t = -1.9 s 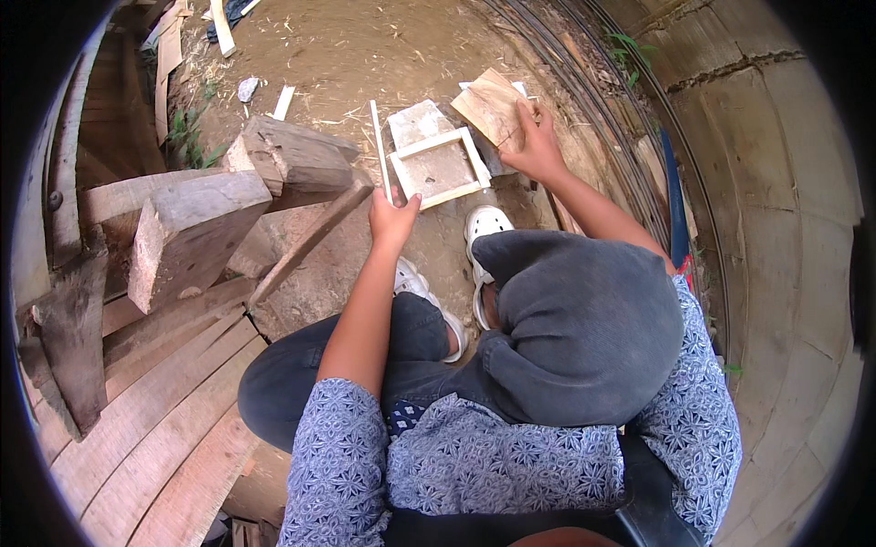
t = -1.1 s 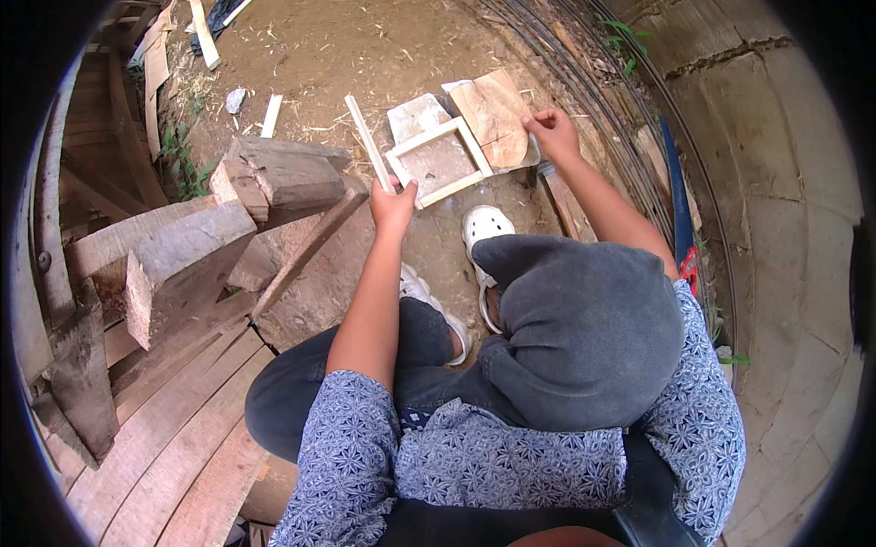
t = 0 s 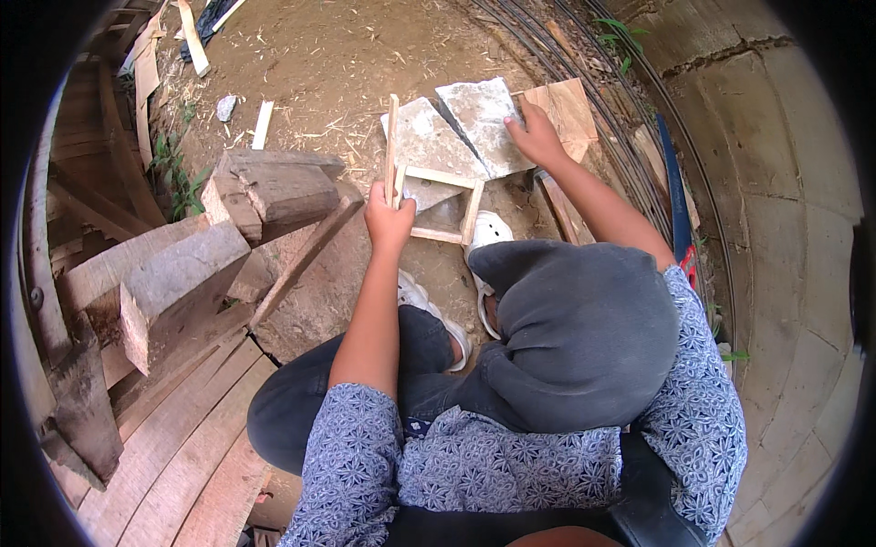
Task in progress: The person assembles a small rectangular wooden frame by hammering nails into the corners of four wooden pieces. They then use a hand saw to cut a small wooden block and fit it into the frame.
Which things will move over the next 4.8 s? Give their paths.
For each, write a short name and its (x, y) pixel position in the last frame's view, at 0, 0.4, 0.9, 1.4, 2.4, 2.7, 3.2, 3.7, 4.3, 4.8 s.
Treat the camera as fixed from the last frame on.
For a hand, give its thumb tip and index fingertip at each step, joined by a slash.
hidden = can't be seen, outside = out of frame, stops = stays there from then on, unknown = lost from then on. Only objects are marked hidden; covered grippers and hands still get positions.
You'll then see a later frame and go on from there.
small rectangular wooden frame: (438, 205) (438, 202) (439, 198) (434, 170) (449, 146) (444, 148) (444, 150) (453, 166) stops
long pale wooden slat: (391, 153) (387, 151) (390, 143) (365, 119) (374, 112) (417, 113) (473, 130) (462, 136) stops
flat square wooden block: (561, 118) (561, 118) (561, 118) (559, 119) (450, 142) stops
left hand: (406, 201)/(392, 197) (402, 192)/(388, 187) (408, 193)/(393, 186) (404, 167)/(384, 164) (419, 155)/(400, 149) (435, 150)/(420, 158) (419, 166)/(393, 147) (417, 169)/(405, 148) (419, 151)/(406, 127) (415, 148)/(407, 124)
right hand: (504, 121)/(520, 97) (473, 114)/(499, 82) (475, 114)/(498, 83) (565, 124)/(595, 106) (490, 132)/(490, 116) (471, 149)/(466, 138) (507, 140)/(496, 133) (497, 133)/(497, 129) (490, 132)/(495, 125) (494, 157)/(495, 128)

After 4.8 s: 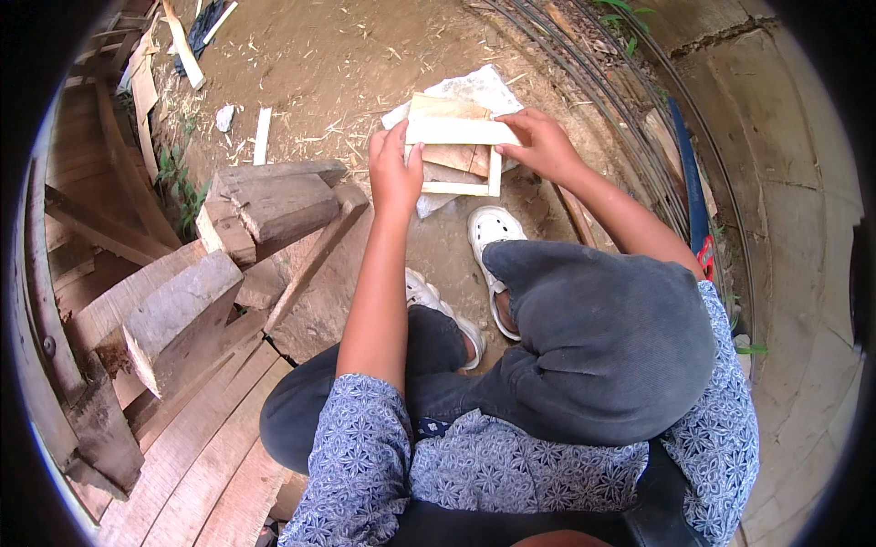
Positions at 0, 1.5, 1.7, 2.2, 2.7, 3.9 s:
left hand: (417, 145)/(406, 121) (415, 145)/(405, 118) (415, 145)/(404, 119) (412, 144)/(399, 117) (420, 144)/(400, 130) (482, 145)/(476, 115)

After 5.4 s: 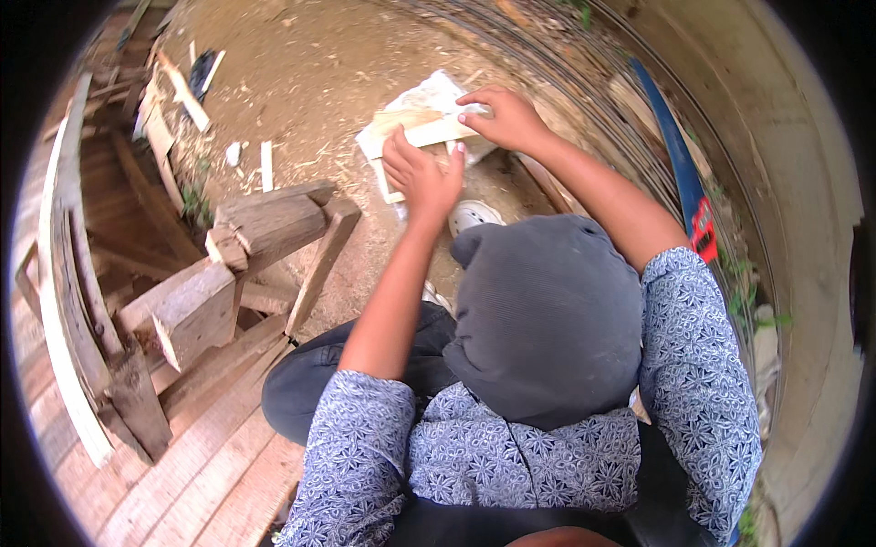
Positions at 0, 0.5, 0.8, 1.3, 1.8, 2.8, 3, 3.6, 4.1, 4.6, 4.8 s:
small rectangular wooden frame: (415, 164) (411, 172) (393, 153) (373, 141) (411, 126) (429, 134) (431, 132) (417, 137) (443, 133) (439, 131) (425, 141)
long pale wooden slat: (435, 133) (439, 155) (419, 158) (386, 167) (416, 155) (427, 176) (426, 174) (397, 183) (420, 182) (409, 178) (386, 202)
flat square wooden block: (408, 123) (408, 123) (408, 123) (423, 147) (427, 139) stops
left hand: (461, 150)/(397, 129) (415, 129)/(411, 142) (429, 138)/(401, 138) (403, 152)/(394, 139) (447, 150)/(430, 129) (454, 155)/(457, 140) (456, 157)/(459, 141) (432, 166)/(439, 153) (452, 158)/(451, 141) (466, 168)/(454, 131) (453, 196)/(440, 160)
right hand: (461, 120)/(459, 102) (436, 149)/(441, 140) (430, 166)/(439, 155) (428, 181)/(434, 105) (462, 133)/(470, 116) (482, 140)/(489, 137) (488, 143)/(492, 141) (483, 136)/(477, 110) (504, 132)/(493, 121) (492, 135)/(488, 132) (479, 130)/(478, 101)

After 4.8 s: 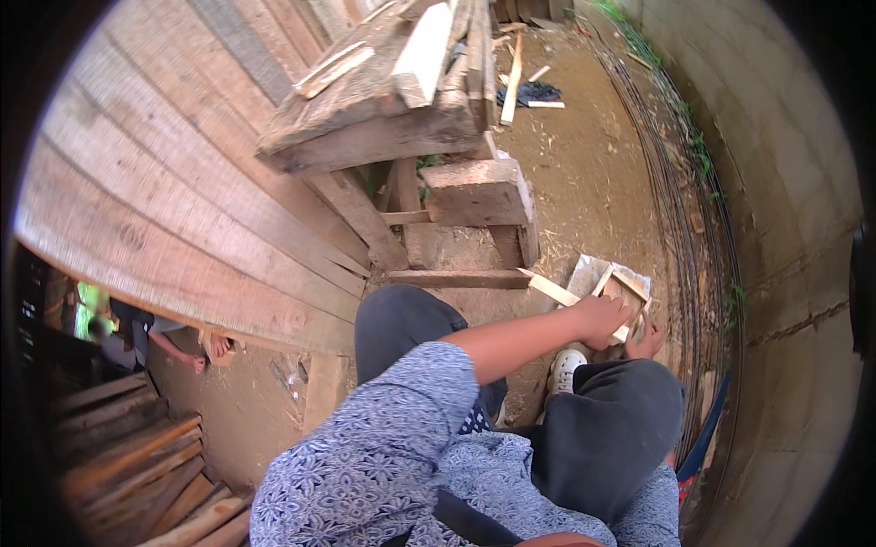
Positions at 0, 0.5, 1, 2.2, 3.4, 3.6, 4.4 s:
small rectangular wooden frame: (620, 301) (620, 297) (659, 319) (486, 42) (379, 66) (379, 66) hidden
long pale wooden slat: (572, 301) (282, 132) (327, 56) (246, 104) (302, 56) (320, 83) hidden
left hand: (604, 339)/(619, 316) (386, 105)/(401, 57) (407, 33)/(419, 21) (314, 95)/(306, 84) (320, 65)/(318, 39) (328, 95)/(335, 72) (278, 39)/(270, 28)
right hand: (624, 327)/(641, 313) (605, 335)/(618, 322) (648, 351)/(655, 341) (533, 68)/(548, 46) (420, 21)/(440, 6) (695, 193)/(689, 184) (627, 405)/(635, 408)

